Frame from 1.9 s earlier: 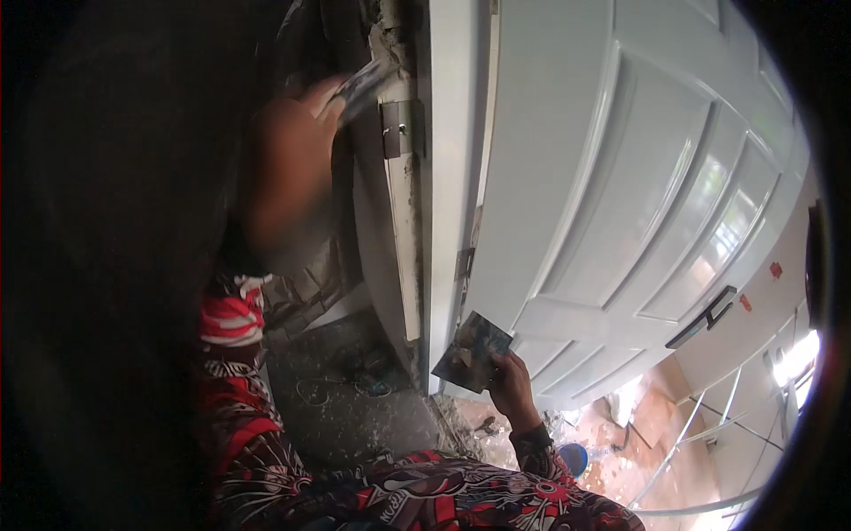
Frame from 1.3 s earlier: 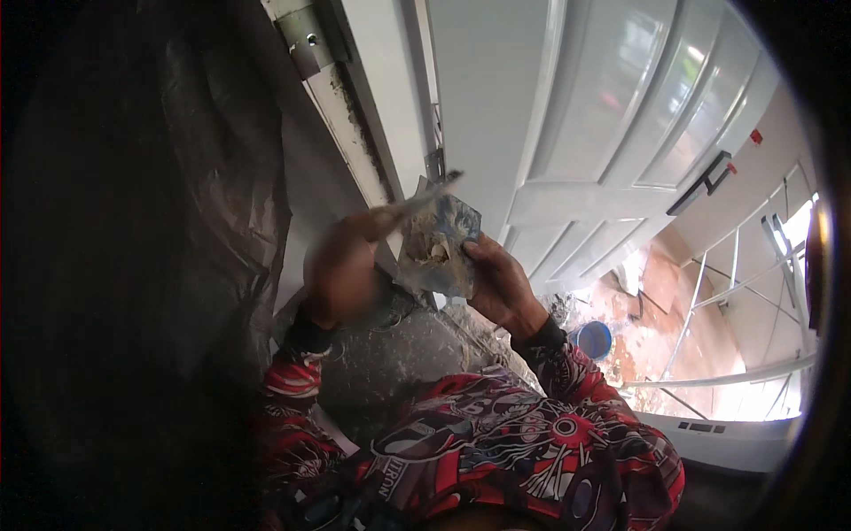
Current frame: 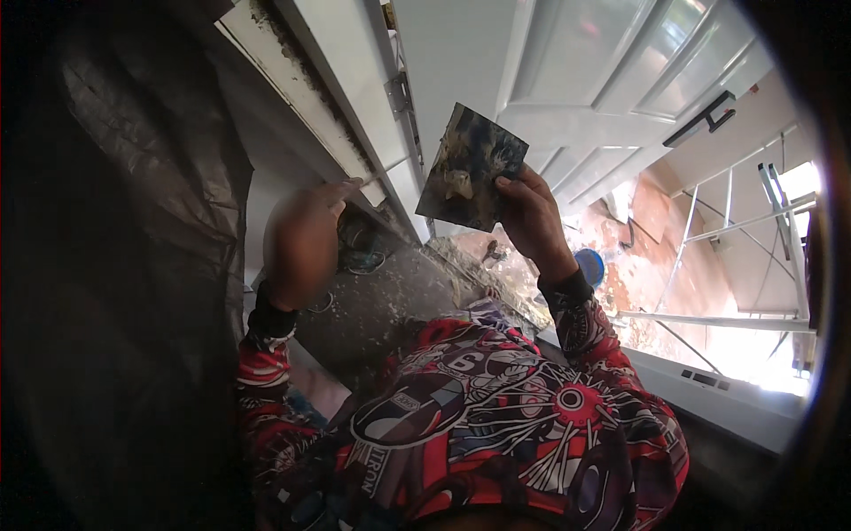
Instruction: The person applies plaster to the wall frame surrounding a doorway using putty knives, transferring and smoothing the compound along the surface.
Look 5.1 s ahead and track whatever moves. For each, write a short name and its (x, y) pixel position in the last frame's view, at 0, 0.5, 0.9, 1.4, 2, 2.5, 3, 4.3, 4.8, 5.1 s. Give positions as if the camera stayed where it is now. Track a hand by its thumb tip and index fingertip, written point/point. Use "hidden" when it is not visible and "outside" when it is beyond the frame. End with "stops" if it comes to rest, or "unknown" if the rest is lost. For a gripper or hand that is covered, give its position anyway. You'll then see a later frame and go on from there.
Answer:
blue metal putty blade: (366, 182) (366, 185) outside hidden hidden hidden (270, 60) (401, 167) hidden hidden
dark plaster-smeared putty blade: (472, 167) (461, 173) (451, 175) (449, 173) (455, 174) (460, 178) (445, 148) (458, 132) (417, 128) (418, 131)
left hand: (336, 205)/(335, 185) (347, 198)/(363, 173) unknown
right hand: (504, 180)/(488, 162) (491, 187)/(472, 166) (486, 187)/(467, 168) (482, 185)/(465, 167) (488, 185)/(471, 165) (491, 189)/(474, 172) (480, 169)/(464, 147) (494, 158)/(472, 133) (469, 152)/(446, 123) (463, 150)/(441, 125)

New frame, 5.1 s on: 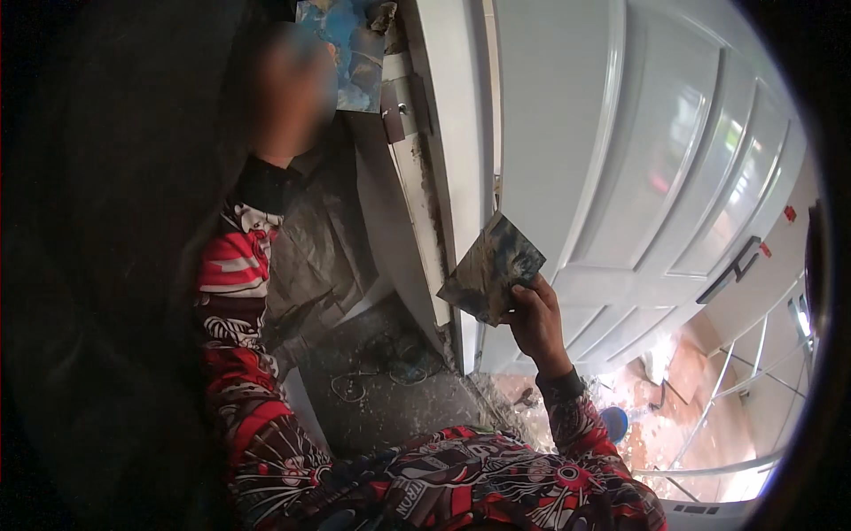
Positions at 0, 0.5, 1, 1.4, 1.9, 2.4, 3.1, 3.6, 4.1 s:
blue metal putty blade: (343, 53) (316, 61) (385, 112) (393, 223) (406, 252) (358, 74) (347, 60) (343, 54) (328, 48)
dark plaster-smeared putty blade: (491, 268) (503, 272) (450, 227) (462, 220) (479, 220) (462, 238) (474, 252) (471, 258) (473, 264)
left hand: (328, 43)/(324, 48) (314, 51)/(299, 57) (346, 142)/(340, 132) (348, 235)/(368, 212) (382, 260)/(400, 246) (334, 86)/(325, 75) (321, 41)/(312, 35) (342, 25)/(325, 20) (328, 18)/(314, 3)
right hand: (518, 289)/(507, 268) (525, 292)/(515, 272) (481, 238)/(462, 217) (491, 237)/(477, 215) (500, 246)/(489, 225) (488, 260)/(476, 241) (495, 272)/(485, 256) (491, 279)/(481, 261) (493, 282)/(482, 268)

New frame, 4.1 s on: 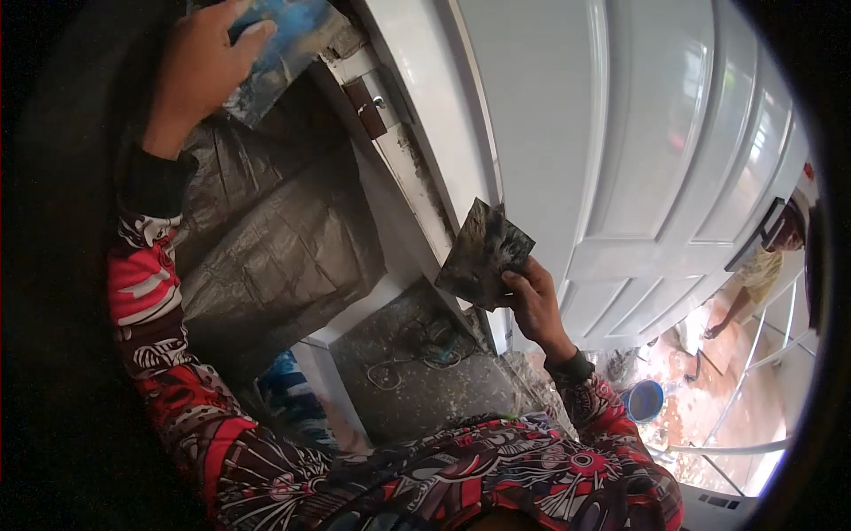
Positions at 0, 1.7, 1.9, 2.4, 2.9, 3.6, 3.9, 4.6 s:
blue metal putty blade: (279, 50) (278, 32) (260, 31) (308, 56) (266, 54) (282, 31) (254, 30) (277, 58)
left hand: (269, 20)/(254, 9) outside/(250, 4) outside (303, 40)/(288, 33) (257, 30)/(242, 25) outside outside (239, 35)/(254, 24)

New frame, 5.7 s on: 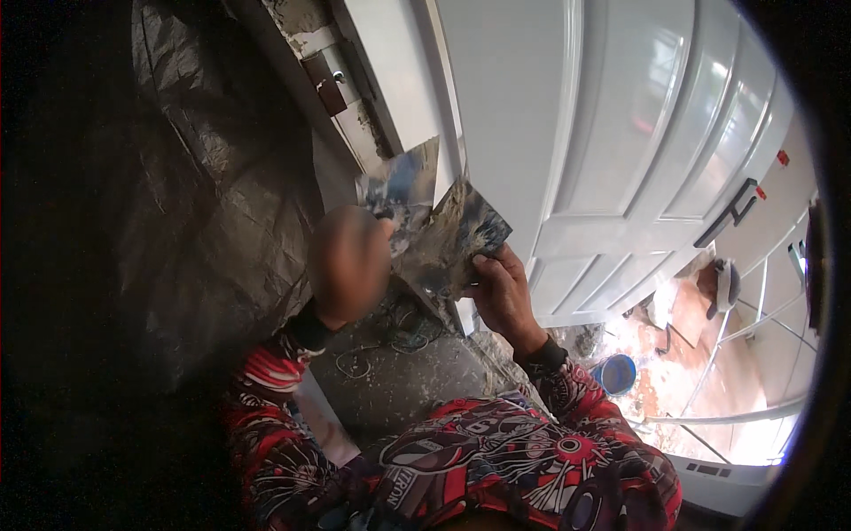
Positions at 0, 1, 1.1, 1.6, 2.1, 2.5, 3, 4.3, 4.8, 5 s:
blue metal putty blade: (399, 192) (271, 20) (279, 11) (287, 6) (294, 6) (261, 18) (253, 27) (296, 22) (235, 5) (234, 12)
dark plaster-smeared putty blade: (452, 242) (487, 218) (489, 218) (485, 219) (485, 219) (488, 220) (490, 220) (488, 222) (484, 223) (479, 229)
left hand: (381, 225)/(368, 231) (267, 12)/(254, 28) outside/(263, 11) outside/(266, 8) outside/(241, 13) (247, 10)/(236, 6) (243, 18)/(236, 18) outside outside outside
right hand: (480, 261)/(470, 239) (518, 241)/(506, 214) (517, 242)/(506, 216) (514, 243)/(503, 220) (513, 239)/(503, 213) (515, 241)/(505, 218) (515, 241)/(506, 219) (513, 242)/(504, 220) (509, 243)/(499, 221) (507, 248)/(496, 226)

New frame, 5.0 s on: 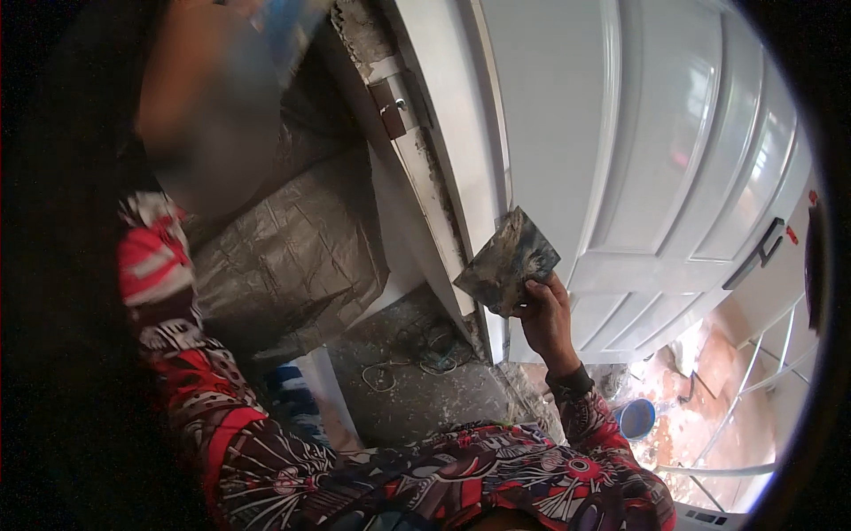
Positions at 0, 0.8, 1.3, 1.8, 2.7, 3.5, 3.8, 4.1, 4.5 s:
blue metal putty blade: (279, 33) (495, 298) (512, 277) (508, 321) (513, 286) (479, 295) (476, 291) (478, 273) (479, 284)
dark plaster-smeared putty blade: (507, 262) (525, 314) (564, 320) (586, 296) (571, 313) (564, 294) (544, 279) (529, 262) (522, 268)
left hand: (263, 3)/(256, 1) (489, 277)/(501, 282) (492, 287)/(490, 276) (490, 327)/(488, 333) (493, 299)/(492, 294) (456, 297)/(464, 295) (468, 312)/(466, 298) (459, 307)/(461, 287) (466, 313)/(468, 293)
right hand: (531, 284)/(524, 260) (541, 335)/(537, 310) (579, 341)/(575, 323) (598, 320)/(596, 301) (584, 334)/(579, 322) (588, 312)/(578, 295) (564, 299)/(558, 281) (547, 284)/(542, 268) (544, 289)/(537, 271)

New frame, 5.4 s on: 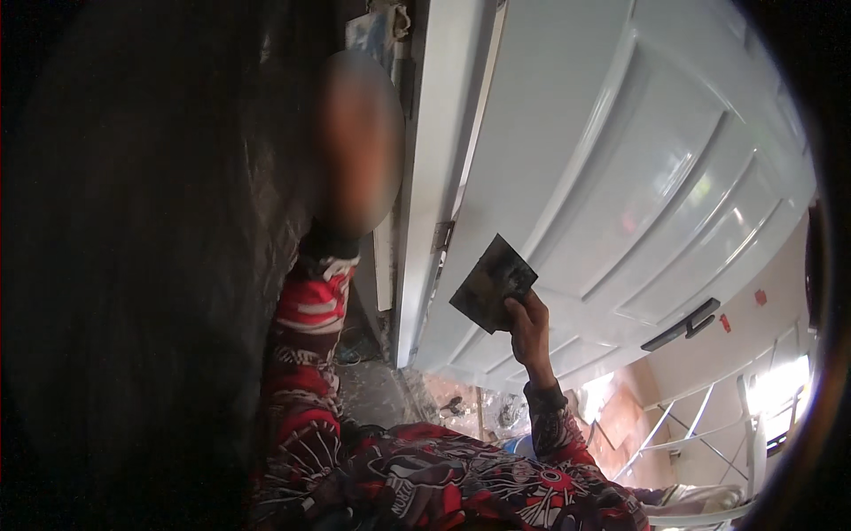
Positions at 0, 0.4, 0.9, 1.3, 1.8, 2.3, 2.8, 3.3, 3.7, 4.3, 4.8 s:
blue metal putty blade: (374, 42) (389, 27) (408, 9) (412, 13) (418, 18) (423, 51) (406, 145) (416, 244) (394, 192) (354, 99) (362, 2)
dark plaster-smeared putty blade: (493, 284) (511, 292) (519, 292) (517, 289) (515, 290) (513, 289) (486, 293) (473, 260) (489, 255) (484, 276) (506, 292)
left hand: (370, 85)/(355, 73) (402, 52)/(388, 27) (426, 55)/(425, 48) (381, 25)/(371, 8) (396, 50)/(405, 24) (400, 91)/(420, 61) (381, 154)/(382, 144) (380, 259)/(402, 242) (294, 110)/(305, 83) (294, 134)/(297, 112) (305, 21)/outside
right hand: (509, 301)/(501, 288) (530, 311)/(520, 294) (536, 309)/(528, 294) (534, 307)/(526, 291) (531, 308)/(523, 292) (528, 307)/(522, 290) (511, 307)/(500, 291) (499, 279)/(483, 251) (513, 281)/(509, 250) (511, 299)/(502, 273) (531, 313)/(521, 291)

